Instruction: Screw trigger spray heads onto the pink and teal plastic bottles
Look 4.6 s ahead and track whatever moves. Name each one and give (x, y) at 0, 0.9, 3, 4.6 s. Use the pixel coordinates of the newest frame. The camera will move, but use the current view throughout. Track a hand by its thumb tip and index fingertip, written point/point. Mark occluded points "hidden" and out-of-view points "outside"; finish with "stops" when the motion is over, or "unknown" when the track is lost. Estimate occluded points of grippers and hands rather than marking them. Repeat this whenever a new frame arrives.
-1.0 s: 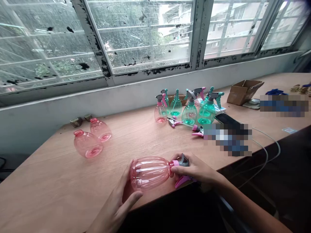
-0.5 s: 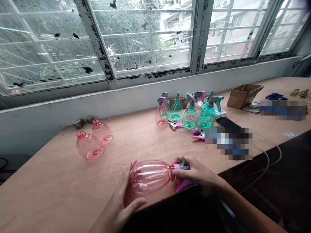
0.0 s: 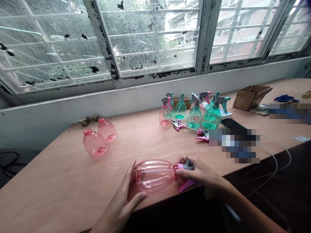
pink bottle with pink and grey sprayer: (158, 176) (158, 175) (149, 192) (178, 128)
left hand: (142, 191)/(134, 163) (145, 194)/(136, 163) (137, 211)/(137, 167) (155, 195)/(154, 171)
right hand: (175, 174)/(177, 173) (175, 174)/(178, 175) (202, 232)/(168, 175) (228, 129)/(242, 119)

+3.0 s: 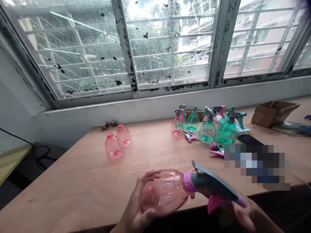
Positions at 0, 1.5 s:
pink bottle with pink and grey sprayer: (168, 192) (192, 138)
left hand: (155, 209)/(154, 170) (168, 202)/(167, 177)
right hand: outside/(182, 182) (247, 145)/(264, 136)

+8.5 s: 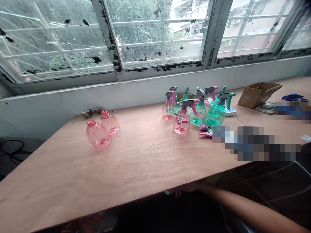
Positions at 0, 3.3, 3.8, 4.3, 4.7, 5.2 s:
white earbud case: hidden (172, 232) (172, 230) (170, 221) (171, 227) (169, 223)
white earbud: hidden hidden hidden outside (176, 225) (172, 219)

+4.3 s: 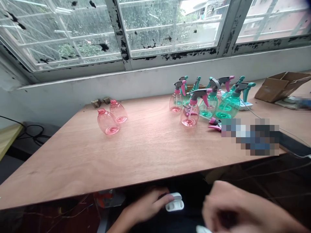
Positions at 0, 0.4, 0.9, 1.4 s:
white earbud: (202, 229) (180, 206) (176, 201) (177, 195)
left hand: (174, 196)/(171, 208) (173, 197)/(171, 212) (173, 194)/(173, 207) (172, 188)/(172, 200)
right hand: outside/(198, 227) (185, 211)/(183, 210) (181, 208)/(180, 203) (178, 198)/(180, 198)

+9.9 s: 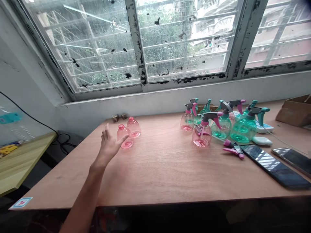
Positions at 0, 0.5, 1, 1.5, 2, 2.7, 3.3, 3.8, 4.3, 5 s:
pink plastic bottle: (125, 137) (124, 138) (152, 160) (163, 165) (157, 160) (157, 161) (157, 162) (159, 164) (168, 172) (173, 176)
pink and grey trigger spray head: (234, 150) (234, 150) (234, 150) (223, 160) (251, 199) (223, 157) (226, 162) (227, 162) (205, 163) (209, 172)
left hand: (129, 136)/(111, 124) (131, 139)/(118, 129) (158, 169)/(141, 149) (168, 179)/(152, 151) (160, 168)/(150, 151) (155, 166)/(146, 152) (152, 164)/(147, 152) (150, 163)/(148, 153) (162, 175)/(157, 157) (170, 192)/(161, 157)

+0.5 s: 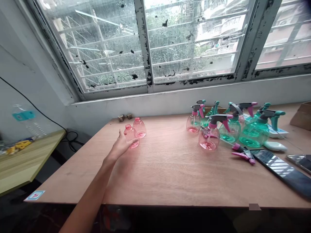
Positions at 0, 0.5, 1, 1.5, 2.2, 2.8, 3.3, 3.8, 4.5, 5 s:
pink plastic bottle: (131, 137) (159, 160) (170, 165) (164, 160) (164, 160) (165, 162) (166, 163) (176, 172) (181, 176) (180, 176)
pink and grey trigger spray head: (244, 154) (244, 154) (234, 163) (266, 206) (234, 160) (238, 165) (239, 166) (215, 165) (219, 174) (218, 174)
left hand: (138, 138)/(125, 128) (165, 169)/(148, 148) (176, 179)/(159, 151) (168, 168)/(157, 150) (163, 165)/(153, 152) (159, 163)/(154, 151) (158, 162)/(155, 152) (170, 174)/(165, 156) (178, 192)/(168, 156) (176, 187)/(163, 155)

